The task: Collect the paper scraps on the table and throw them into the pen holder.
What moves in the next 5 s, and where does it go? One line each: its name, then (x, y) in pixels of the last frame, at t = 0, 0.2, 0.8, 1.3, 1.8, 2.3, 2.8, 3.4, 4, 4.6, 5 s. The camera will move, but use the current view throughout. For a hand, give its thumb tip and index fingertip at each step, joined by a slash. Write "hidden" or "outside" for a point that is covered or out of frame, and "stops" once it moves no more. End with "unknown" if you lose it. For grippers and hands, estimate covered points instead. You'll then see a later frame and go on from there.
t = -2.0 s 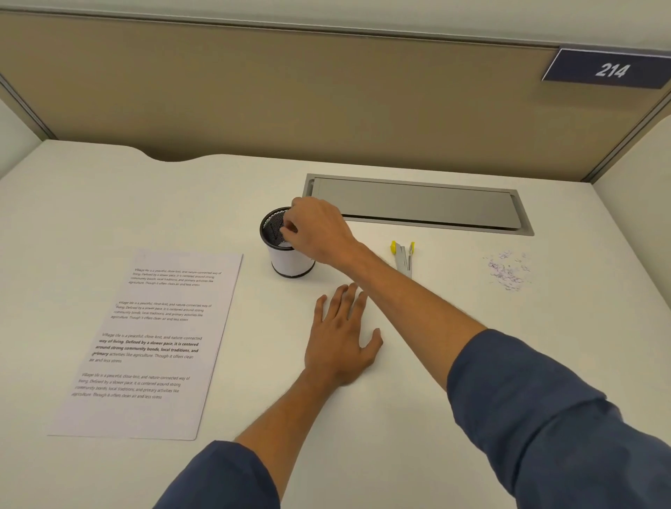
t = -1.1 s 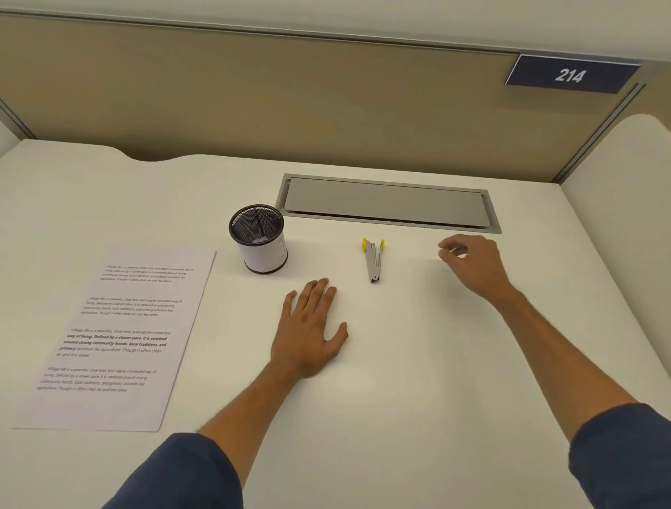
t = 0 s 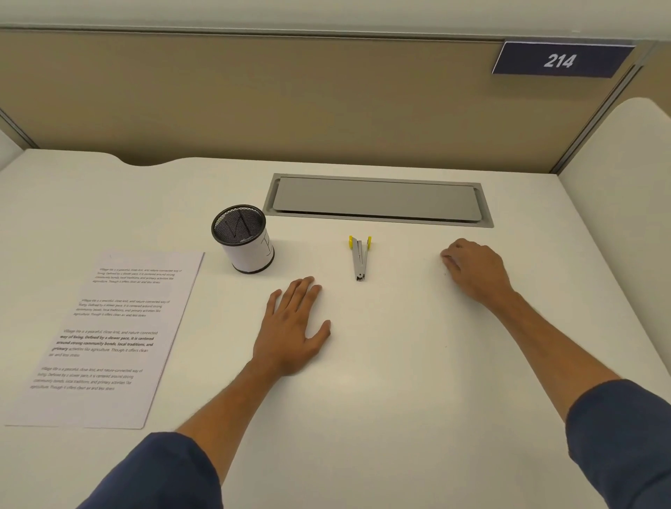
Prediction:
pinch of white paper scraps: hidden hidden (457, 264) (458, 259) (397, 225) (265, 203) (235, 224) hidden hidden hidden hidden
right hand: (451, 256)/(446, 255) (458, 260)/(456, 254) (461, 264)/(457, 268) (465, 259)/(457, 267) (399, 227)/(396, 223) (262, 205)/(264, 203) (235, 208)/(236, 222) (243, 218)/(229, 217) (246, 220)/(228, 222) (281, 228)/(278, 226) (283, 247)/(281, 249)

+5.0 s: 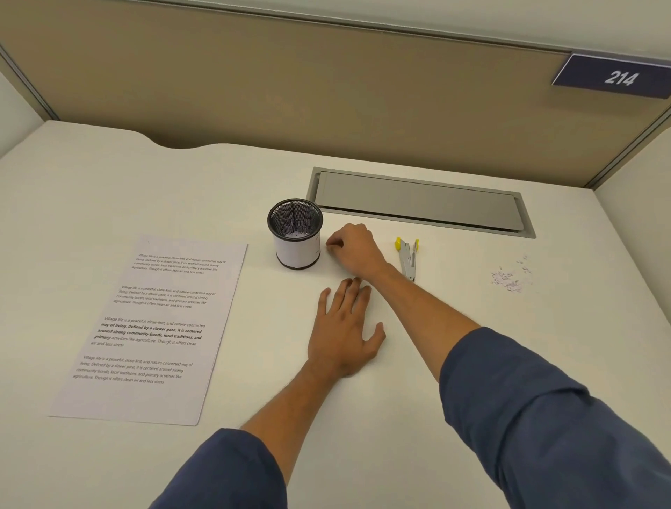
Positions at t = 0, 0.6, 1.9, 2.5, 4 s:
right hand: (332, 245)/(327, 246) (335, 245)/(331, 240) (332, 219)/(327, 216) (474, 268)/(471, 267) (501, 274)/(500, 268)

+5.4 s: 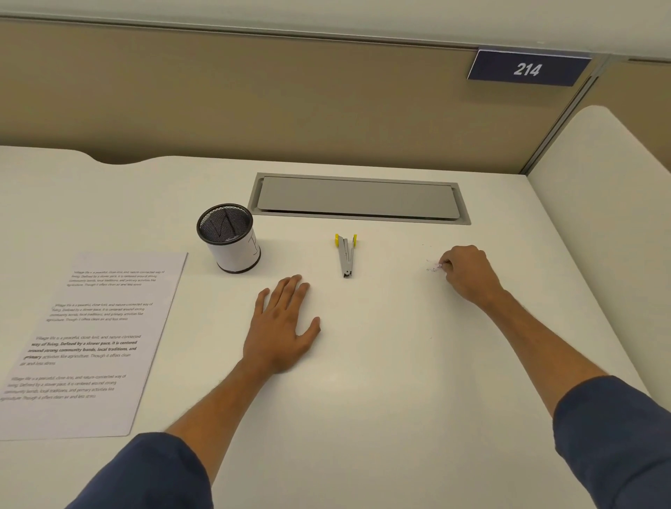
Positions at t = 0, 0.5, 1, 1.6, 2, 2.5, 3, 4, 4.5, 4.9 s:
pile of small paper scraps: (433, 267) (440, 267) (447, 268) stops
pinch of white paper scraps: (442, 264) (427, 245) (308, 204) (218, 223) hidden hidden hidden hidden hidden hidden
right hand: (451, 263)/(445, 268) (425, 244)/(423, 241) (311, 204)/(306, 201) (221, 211)/(219, 221) (224, 219)/(218, 216) (224, 211)/(218, 213) (214, 219)/(222, 216) (381, 278)/(405, 252) (368, 282)/(380, 251) (377, 267)/(406, 242)

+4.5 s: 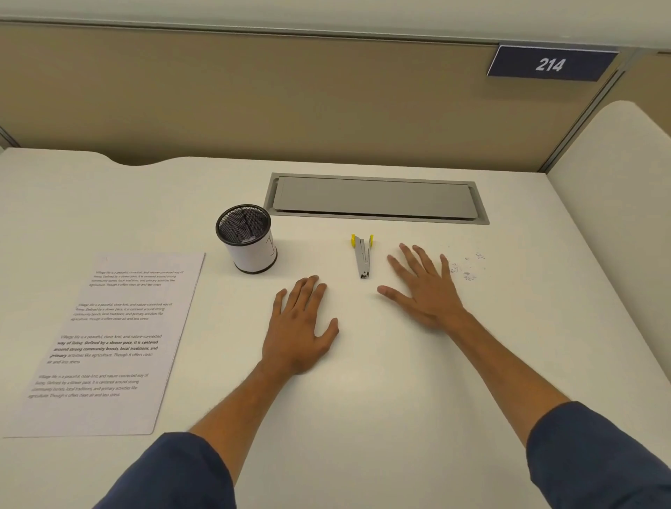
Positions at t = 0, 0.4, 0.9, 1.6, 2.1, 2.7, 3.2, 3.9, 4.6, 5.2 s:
pinch of white paper scraps: hidden hidden hidden hidden hidden hidden hidden hidden (441, 251) (258, 199)
right hand: (386, 284)/(398, 252) (396, 268)/(423, 242) (445, 261)/(451, 258) (462, 275)/(467, 266) (482, 260)/(481, 247) (450, 255)/(454, 249) (471, 269)/(477, 264) (470, 270)/(461, 272) (439, 249)/(439, 245) (257, 202)/(257, 199)

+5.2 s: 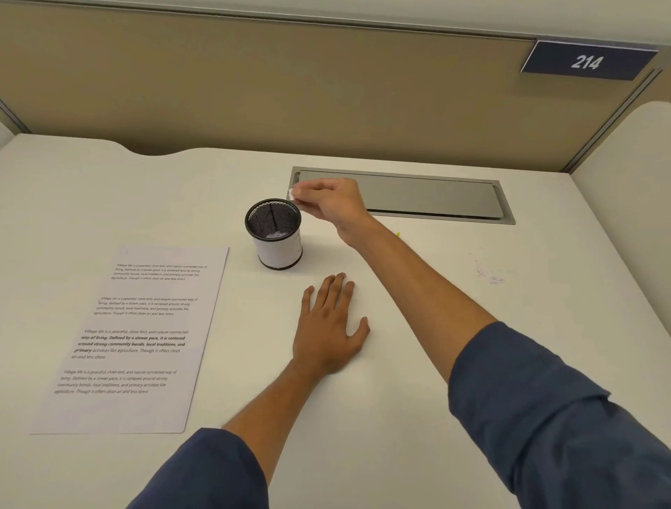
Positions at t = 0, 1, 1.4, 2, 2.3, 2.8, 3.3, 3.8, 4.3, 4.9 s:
right hand: (292, 197)/(292, 193) (310, 214)/(297, 206) (432, 253)/(423, 247) (491, 268)/(482, 252) (487, 267)/(474, 251) (526, 272)/(514, 246) (522, 283)/(513, 266) (499, 272)/(489, 272) (485, 273)/(482, 272) (493, 276)/(486, 274)

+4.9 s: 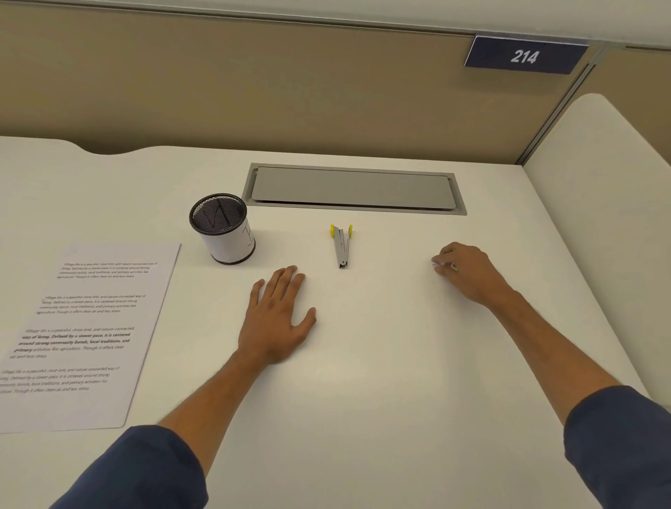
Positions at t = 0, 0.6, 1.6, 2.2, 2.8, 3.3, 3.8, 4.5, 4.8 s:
pile of small paper scraps: (442, 265) hidden (429, 268) (429, 268) (429, 268) (429, 268) (434, 268) stops
pinch of white paper scraps: hidden (437, 266) (262, 191) hidden hidden hidden hidden hidden hidden
right hand: (440, 265)/(434, 263) (446, 265)/(439, 267) (260, 193)/(261, 193) (211, 197)/(223, 210) (219, 209)/(218, 218) (291, 205)/(286, 201) (429, 253)/(419, 247) (462, 271)/(450, 257) (454, 278)/(451, 273)

